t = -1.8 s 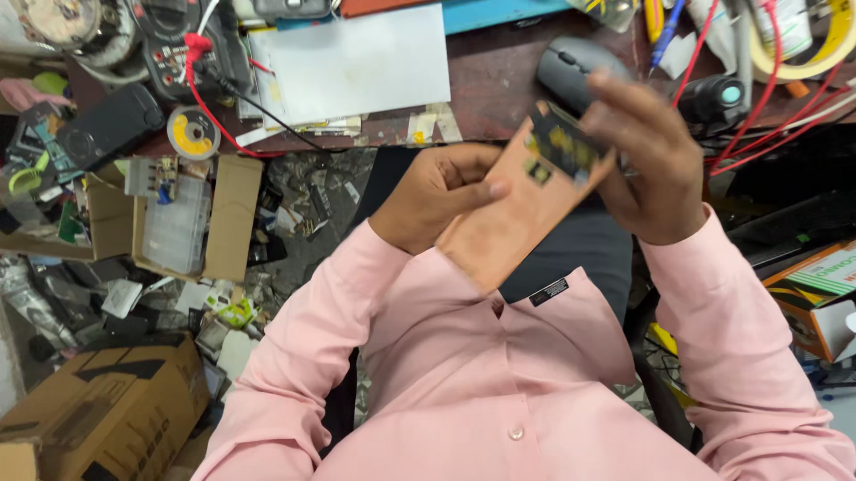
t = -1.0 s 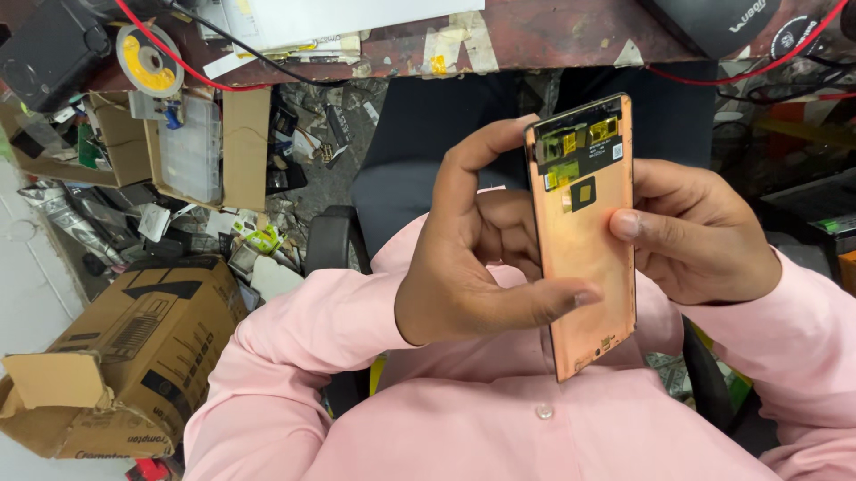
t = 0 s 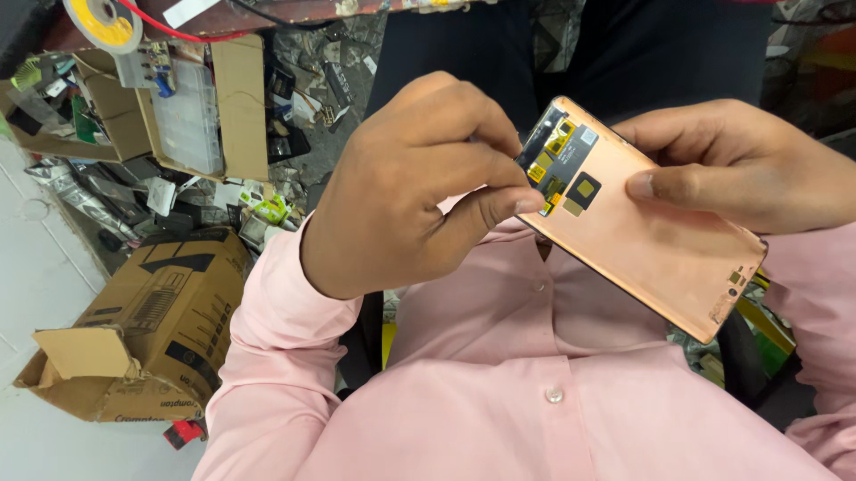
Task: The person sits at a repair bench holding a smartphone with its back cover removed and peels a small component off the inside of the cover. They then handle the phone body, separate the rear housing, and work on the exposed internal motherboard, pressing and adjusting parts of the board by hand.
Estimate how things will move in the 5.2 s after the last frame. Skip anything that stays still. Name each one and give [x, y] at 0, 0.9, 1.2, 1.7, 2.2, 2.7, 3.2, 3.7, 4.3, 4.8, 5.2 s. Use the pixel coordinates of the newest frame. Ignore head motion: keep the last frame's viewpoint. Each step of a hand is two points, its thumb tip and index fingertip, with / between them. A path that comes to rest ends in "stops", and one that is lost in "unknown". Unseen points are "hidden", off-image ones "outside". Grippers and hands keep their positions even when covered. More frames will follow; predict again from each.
copper-backed smartphone display panel: [638, 216] [660, 201] [656, 188] [658, 192] [661, 194] [665, 213] [661, 211] [625, 211] [613, 217] [624, 217] [627, 219]
left hand: [537, 207]/[513, 185] [526, 239]/[532, 200] [529, 197]/[517, 179] [541, 189]/[534, 170] [525, 203]/[530, 182] [528, 234]/[523, 229] [524, 233]/[526, 243] [530, 253]/[543, 263] [514, 261]/[535, 253] [548, 179]/[540, 175] [511, 163]/[504, 174]
right hand: [639, 186]/[581, 166] [640, 171]/[590, 160] [640, 155]/[591, 142] [635, 161]/[593, 144] [669, 179]/[621, 144] [699, 211]/[644, 176] [686, 209]/[632, 174] [667, 208]/[629, 196] [657, 218]/[620, 211] [654, 217]/[612, 205] [648, 215]/[588, 191]

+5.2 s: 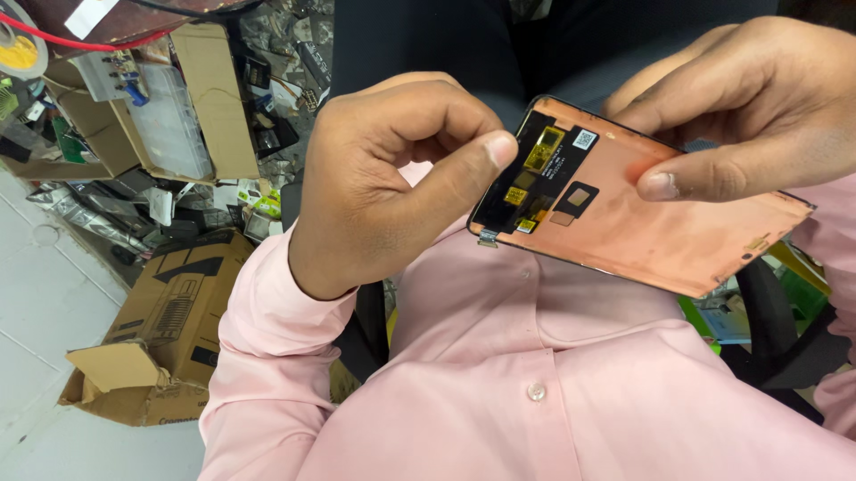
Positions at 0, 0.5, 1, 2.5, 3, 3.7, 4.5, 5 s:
copper-backed smartphone display panel: [634, 200] [623, 208] [625, 227] [627, 247] [642, 245] [646, 245] [639, 207] [567, 113]
left hand: [493, 154]/[488, 167] [524, 166]/[534, 157] [522, 158]/[533, 169] [513, 170]/[516, 178] [510, 196]/[528, 196] [531, 153]/[533, 164] [527, 187]/[549, 188] [552, 121]/[508, 117]
right hand: [659, 189]/[589, 168] [624, 196]/[593, 173] [618, 210]/[574, 176] [596, 228]/[614, 228] [619, 223]/[581, 218] [616, 210]/[635, 208] [630, 189]/[607, 174] [575, 146]/[565, 99]

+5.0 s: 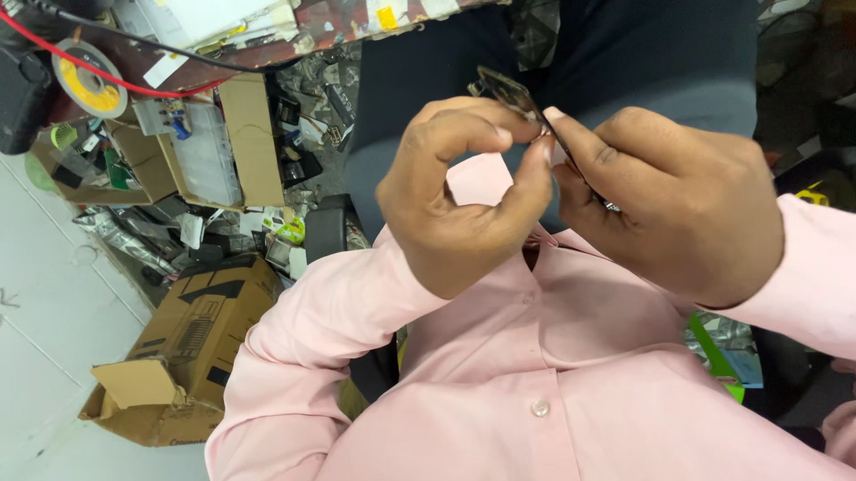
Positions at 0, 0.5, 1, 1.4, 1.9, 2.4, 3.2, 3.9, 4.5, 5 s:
copper-backed smartphone display panel: [551, 138] [561, 111] [564, 98] [583, 124] [572, 105] [574, 101] [568, 99] [552, 95] [554, 118] [569, 120]
left hand: [539, 144]/[497, 139] [552, 108]/[501, 116] [549, 86]/[498, 97] [594, 98]/[541, 91] [577, 50]/[555, 39] [559, 43]/[546, 31] [560, 31]/[550, 11] [547, 98]/[528, 25] [547, 126]/[550, 55] [568, 125]/[564, 50]
right hand: [563, 167]/[550, 126] [577, 150]/[556, 102] [588, 142]/[566, 89] [608, 137]/[616, 113] [570, 132]/[574, 94] [571, 126]/[567, 102] [568, 116]/[573, 67] [583, 123]/outside [627, 76]/[617, 62] [637, 80]/[655, 59]

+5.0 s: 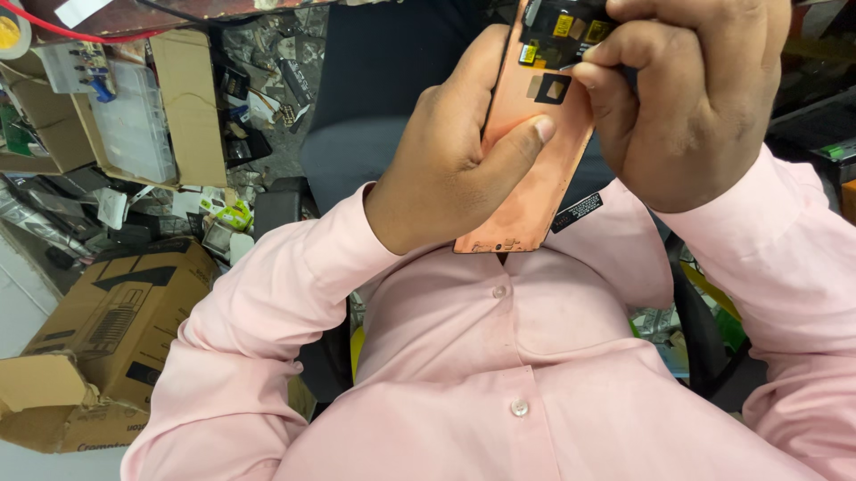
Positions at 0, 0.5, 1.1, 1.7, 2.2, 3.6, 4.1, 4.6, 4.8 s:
copper-backed smartphone display panel: [540, 118] [528, 118] [517, 121] [529, 127] [519, 125] [515, 142] [515, 108] [533, 144] [526, 146]
left hand: [540, 122]/[541, 45] [533, 119]/[539, 47] [517, 123]/[515, 54] [526, 135]/[534, 60] [523, 119]/[531, 40] [533, 129]/[543, 53] [501, 122]/[493, 28] [531, 154]/[538, 73] [529, 136]/[540, 68]
right hand: [606, 84]/[623, 65] [608, 94]/[614, 71] [582, 69]/[572, 62] [586, 83]/[606, 81] [582, 85]/[602, 50] [590, 124]/[598, 76] [677, 67]/[627, 50] [596, 114]/[581, 113] [591, 114]/[572, 92]

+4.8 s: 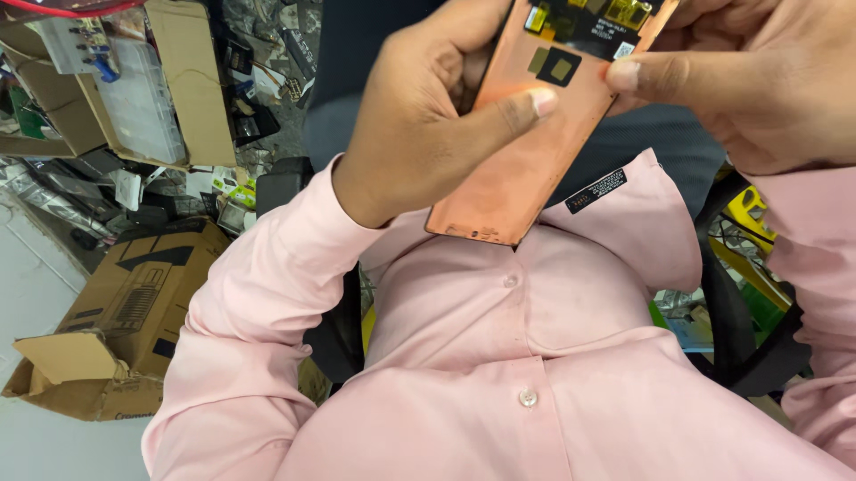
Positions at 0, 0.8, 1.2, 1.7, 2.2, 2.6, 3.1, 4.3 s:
copper-backed smartphone display panel: [542, 104] [684, 6] outside outside [612, 97] [610, 137] [611, 138] [525, 35]
left hand: [545, 91]/[557, 11] [487, 65]/[485, 7] [475, 33]/outside [465, 10]/outside [446, 99]/[481, 78] [463, 140]/[483, 122] [466, 146]/[479, 128] [469, 53]/[505, 36]
right hand: [615, 65]/[593, 40] [681, 30]/outside outside outside [706, 133]/[720, 102] [726, 149]/[716, 146] [721, 150]/[722, 143] [678, 262]/[813, 127]

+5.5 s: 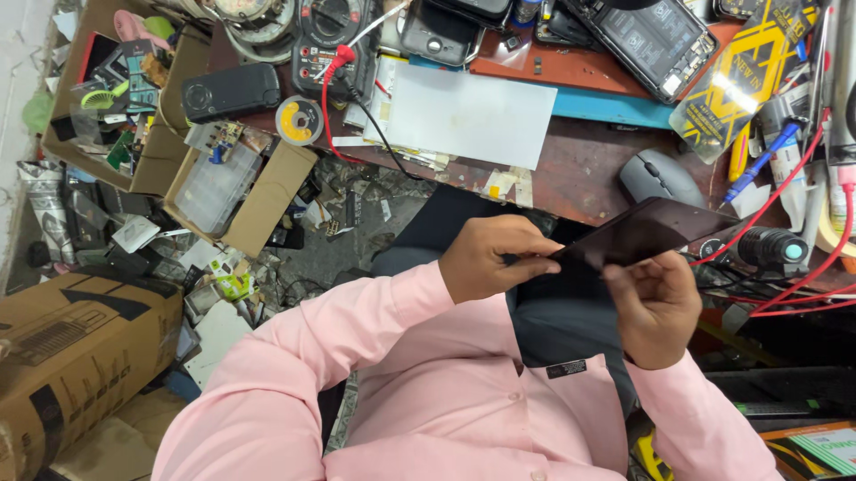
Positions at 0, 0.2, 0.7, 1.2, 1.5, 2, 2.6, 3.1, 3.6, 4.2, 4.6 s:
copper-backed smartphone display panel: [642, 231] [635, 238] [593, 266] [580, 218] [579, 223] [579, 227] [524, 162] [521, 159] [518, 156] [507, 151] [488, 149]
left hand: [553, 271]/[559, 247] [550, 270]/[558, 246] [528, 273]/[528, 253] [519, 270]/[530, 222] [517, 265]/[533, 229] [510, 267]/[525, 232] [481, 208]/[488, 172] [480, 204]/[486, 167] [476, 203]/[481, 166] [468, 204]/[468, 168] [458, 205]/[460, 170]
right hand: [609, 270]/[634, 251] [581, 286]/[618, 255] [570, 287]/[582, 276] [570, 290]/[574, 257] [586, 294]/[579, 261] [590, 277]/[588, 276] [614, 260]/[588, 288] [553, 283]/[557, 256] [713, 286]/[652, 217] [583, 318]/[566, 309] [567, 275]/[543, 299]

